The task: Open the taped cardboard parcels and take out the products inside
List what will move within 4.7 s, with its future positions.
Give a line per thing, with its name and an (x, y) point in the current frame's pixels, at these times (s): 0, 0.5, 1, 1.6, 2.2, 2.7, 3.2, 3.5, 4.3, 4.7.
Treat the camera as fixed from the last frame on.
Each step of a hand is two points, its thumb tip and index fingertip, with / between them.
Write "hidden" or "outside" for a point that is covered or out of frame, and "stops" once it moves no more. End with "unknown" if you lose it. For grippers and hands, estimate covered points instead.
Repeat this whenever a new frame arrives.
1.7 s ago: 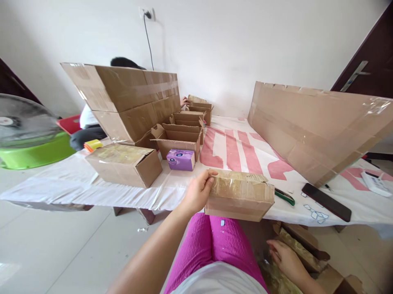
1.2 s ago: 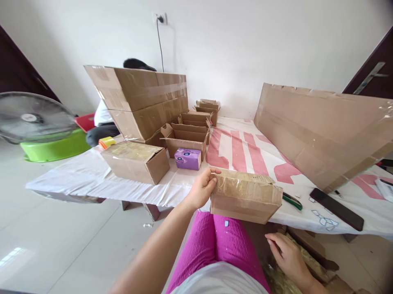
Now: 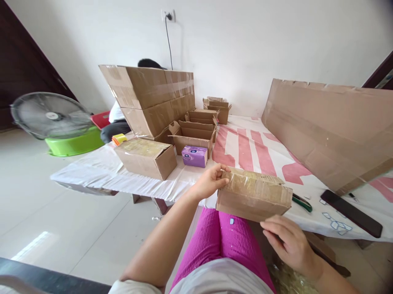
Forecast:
taped cardboard parcel: (253, 195) (252, 202) (252, 203) (252, 204) (253, 203) (249, 203) (253, 193) (252, 188) (254, 195) (256, 194)
left hand: (230, 181)/(229, 173) (226, 181)/(233, 178) (226, 182)/(232, 175) (226, 181)/(233, 171) (225, 181)/(233, 170) (225, 180)/(232, 170) (239, 203)/(234, 206) (237, 203)/(247, 197) (237, 214)/(250, 208) (236, 210)/(245, 201)
right hand: (266, 230)/(259, 225) (230, 190)/(227, 185) (230, 181)/(229, 186) (227, 182)/(229, 185) (233, 186)/(234, 185) (235, 184)/(235, 188) (257, 218)/(257, 223) (254, 209)/(249, 196) (258, 212)/(255, 193) (270, 198)/(268, 177)

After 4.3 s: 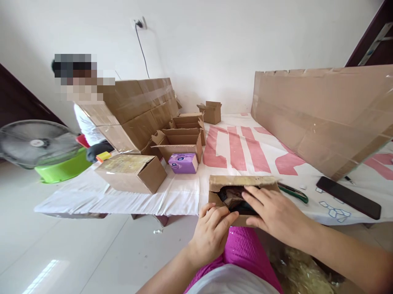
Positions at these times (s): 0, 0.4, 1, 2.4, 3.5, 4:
taped cardboard parcel: (242, 198) (246, 197) (243, 196) (173, 184) (185, 153) (183, 144)
blue snack packet: (233, 198) (233, 198) (237, 195) (235, 180) stops
left hand: (225, 222)/(238, 214) (224, 217)/(233, 206) (223, 213)/(232, 202) (190, 215)/(179, 208) (193, 171)/(177, 163) (191, 161)/(175, 152)
right hand: (248, 216)/(243, 196) (261, 197)/(257, 175) (252, 196)/(253, 197) (243, 183)/(244, 182) stops

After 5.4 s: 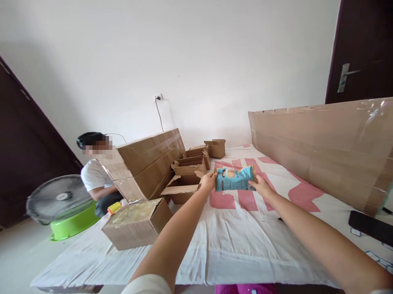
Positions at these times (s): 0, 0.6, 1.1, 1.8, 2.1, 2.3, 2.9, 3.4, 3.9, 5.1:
taped cardboard parcel: (136, 224) (136, 224) (136, 224) (144, 223) (129, 230) (147, 248) (217, 245) (223, 243) (227, 236) (223, 228)
blue snack packet: (235, 178) (208, 207) (195, 210) (189, 209) stops
right hand: (247, 181)/(248, 179) (225, 208)/(225, 205) (220, 222)/(218, 222) (220, 222)/(219, 225) (220, 222)/(219, 224) (221, 222)/(219, 224) (250, 256)/(242, 240) (261, 262)/(256, 246) (267, 250)/(260, 246) outside

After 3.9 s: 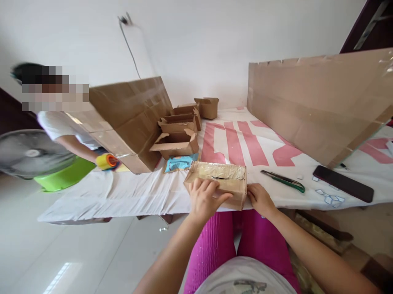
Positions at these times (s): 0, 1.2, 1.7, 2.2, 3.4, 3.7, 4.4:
taped cardboard parcel: (217, 183) (218, 174) (219, 176) (216, 179) (213, 180) (214, 181) (217, 180)
green utility knife: (284, 180) (284, 180) (284, 180) (284, 180) (206, 173) (216, 173) (253, 173)
small blue-edged white sticker: hidden (282, 227) (324, 196) hidden hidden hidden hidden
left hand: (230, 194)/(219, 188) (227, 190)/(221, 181) (225, 190)/(220, 183) (209, 191)/(206, 184) (213, 191)/(211, 186) stops
right hand: (249, 191)/(244, 189) (280, 221)/(283, 223) (323, 197)/(324, 196) unknown

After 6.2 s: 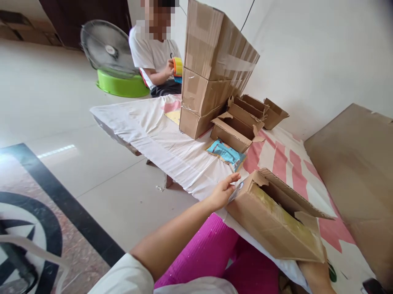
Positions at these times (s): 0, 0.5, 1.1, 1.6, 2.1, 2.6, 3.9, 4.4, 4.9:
taped cardboard parcel: (278, 218) (273, 213) (271, 210) (271, 210) (271, 210) (271, 210) (285, 230) (289, 233) (290, 228)
small blue-edged white sticker: (237, 188) (226, 206) (248, 248) (270, 290) outside hidden hidden hidden hidden
left hand: (236, 188)/(241, 176) (226, 205)/(224, 202) (252, 268)/(252, 273) (254, 282)/(254, 285) (249, 275)/(248, 278) (244, 199)/(247, 188) (255, 231)/(258, 239) (249, 234)/(266, 239) (249, 227)/(255, 203)

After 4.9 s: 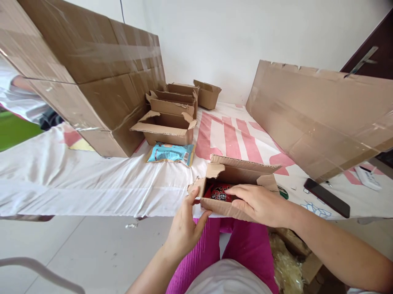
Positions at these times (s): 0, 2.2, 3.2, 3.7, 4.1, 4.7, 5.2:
taped cardboard parcel: (238, 188) (208, 188) (216, 203) (221, 209) (222, 237) (222, 244) (223, 250)
red snack packet: (220, 193) (328, 140) (246, 183) stops
left hand: (206, 210)/(197, 189) (181, 191)/(192, 187) (175, 210)/(188, 203) (185, 213)/(178, 184) (203, 213)/(198, 184) (217, 234)/(208, 197) (217, 244)/(210, 200)
right hand: (232, 204)/(224, 196) (305, 159)/(303, 151) (260, 191)/(256, 182) (263, 196)/(251, 185) (251, 202)/(239, 202) (232, 217)/(230, 207) (222, 222)/(219, 228)

